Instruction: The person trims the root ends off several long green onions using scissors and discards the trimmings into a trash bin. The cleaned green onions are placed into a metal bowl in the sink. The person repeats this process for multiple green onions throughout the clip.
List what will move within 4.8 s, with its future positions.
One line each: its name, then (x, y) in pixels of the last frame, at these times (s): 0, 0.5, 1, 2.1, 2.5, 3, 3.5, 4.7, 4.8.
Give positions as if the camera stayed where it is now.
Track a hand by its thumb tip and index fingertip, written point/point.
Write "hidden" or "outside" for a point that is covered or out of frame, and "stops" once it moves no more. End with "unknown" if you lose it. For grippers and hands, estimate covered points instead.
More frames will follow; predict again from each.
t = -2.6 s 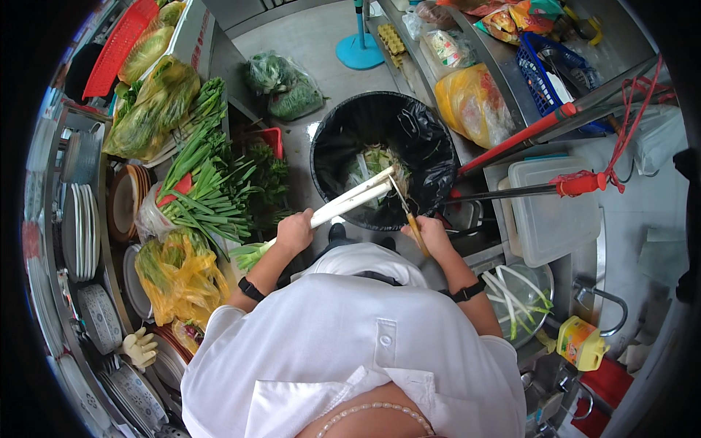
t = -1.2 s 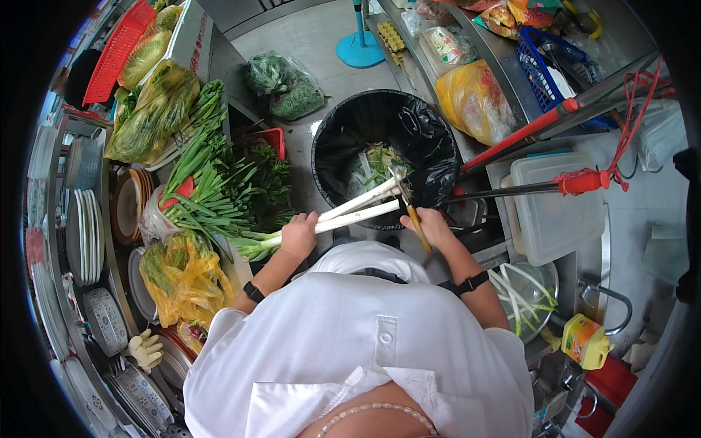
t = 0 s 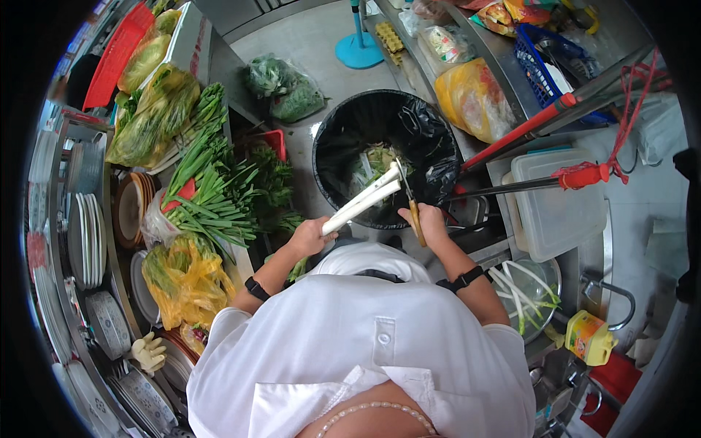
yellow-handled scissors: (412, 203) (433, 173) (447, 165) (520, 286) (566, 232) (561, 224) stops
long thick green onion: (345, 211) (352, 214) (318, 209) (192, 236) (265, 165) (360, 113) (378, 101) (407, 72) (412, 75)
slender green onion: (353, 212) (357, 218) (324, 213) (226, 236) (198, 244) stops
left hand: (335, 236)/(333, 228) (333, 237)/(330, 229) (306, 231)/(304, 222) (166, 232)/(171, 230) (225, 146)/(236, 148) (364, 98)/(366, 98) (387, 179)/(386, 163) (380, 179)/(364, 179) (382, 178)/(367, 180)
right hand: (398, 213)/(417, 218) (412, 180)/(413, 185) (428, 164)/(432, 164) (518, 275)/(518, 285) (560, 234)/(565, 239) (403, 189)/(409, 170) (377, 142)/(382, 147) (364, 116)/(369, 124) (364, 117)/(370, 124)

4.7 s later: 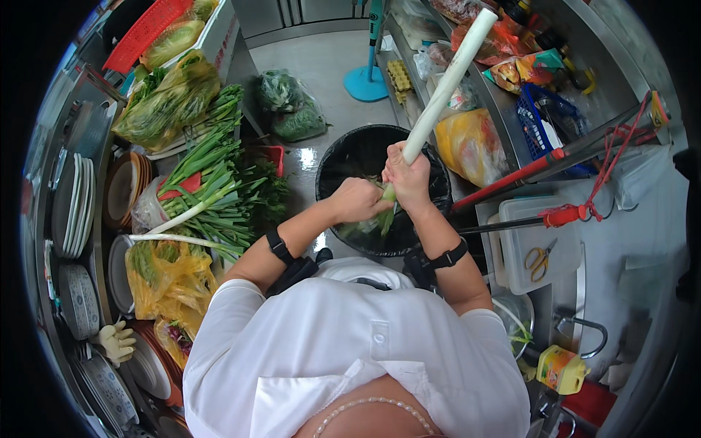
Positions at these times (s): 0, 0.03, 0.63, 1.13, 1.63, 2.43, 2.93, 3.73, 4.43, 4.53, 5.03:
long thick green onion: (429, 115) (433, 118) (436, 128) (393, 116) (393, 133) (443, 130) (419, 122) (310, 225) (272, 198) (285, 177) (404, 127)
left hand: (387, 206)/(372, 204) (389, 205)/(374, 205) (392, 198)/(381, 207) (399, 189)/(389, 204) (335, 105)/(333, 128) (413, 218)/(418, 191) (367, 222)/(394, 193) (235, 308)/(250, 291) (227, 287)/(239, 266) (244, 262)/(257, 241) (345, 200)/(351, 182)
right hand: (390, 146)/(390, 154) (389, 147)/(391, 154) (410, 150)/(409, 147) (386, 160)/(387, 156) (428, 181)/(404, 185) (433, 158)/(419, 153) (425, 139)/(414, 138) (461, 120)/(462, 116) (475, 102)/(474, 97) (452, 121)/(450, 118) (372, 172)/(369, 163)

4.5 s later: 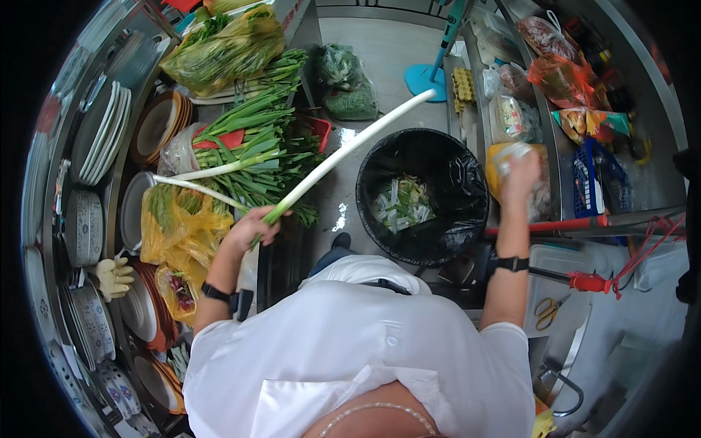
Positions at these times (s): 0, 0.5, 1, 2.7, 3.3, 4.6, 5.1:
long thick green onion: (334, 160) (470, 147) (487, 149) (351, 212) (330, 194) (322, 128) (356, 113)
left hand: (269, 235)/(287, 216) (391, 202)/(402, 186) (409, 209)/(417, 193) (259, 271)/(270, 264) (257, 261)/(268, 252) (283, 189)/(279, 202) (383, 131)/(397, 140)
right hand: (514, 153)/(512, 149) (427, 183)/(425, 172) (440, 183)/(438, 179) (489, 173)/(487, 170) (434, 163)/(424, 170) (439, 167)/(460, 162) (449, 208)/(452, 194)

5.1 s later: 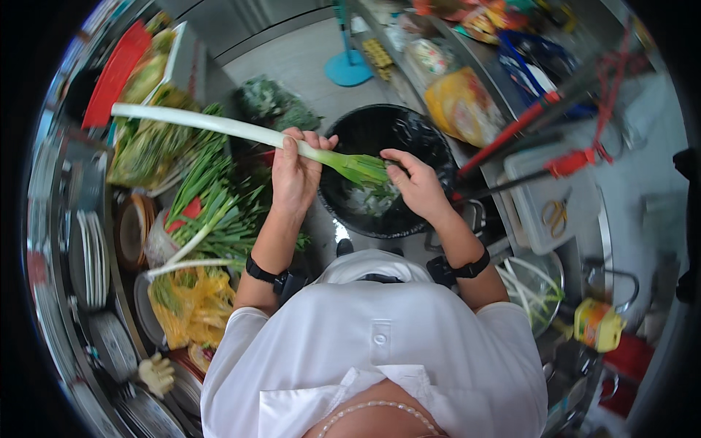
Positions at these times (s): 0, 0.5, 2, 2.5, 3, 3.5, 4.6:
long thick green onion: (257, 135) (406, 137) (551, 234) hidden hidden hidden hidden
slender green onion: (203, 263) (203, 263) hidden hidden hidden (196, 265) (324, 103)
left hand: (284, 136)/(300, 137) (446, 157)/(455, 157) (556, 271)/(562, 267) (468, 282)/(471, 283) (358, 233)/(357, 226) (230, 255)/(229, 262) (367, 151)/(361, 149)
right hand: (389, 168)/(387, 154) (494, 203)/(490, 195) (527, 339)/(522, 340) (498, 300)/(502, 294) (433, 188)/(443, 164) (372, 211)/(369, 198) (375, 170)/(379, 162)

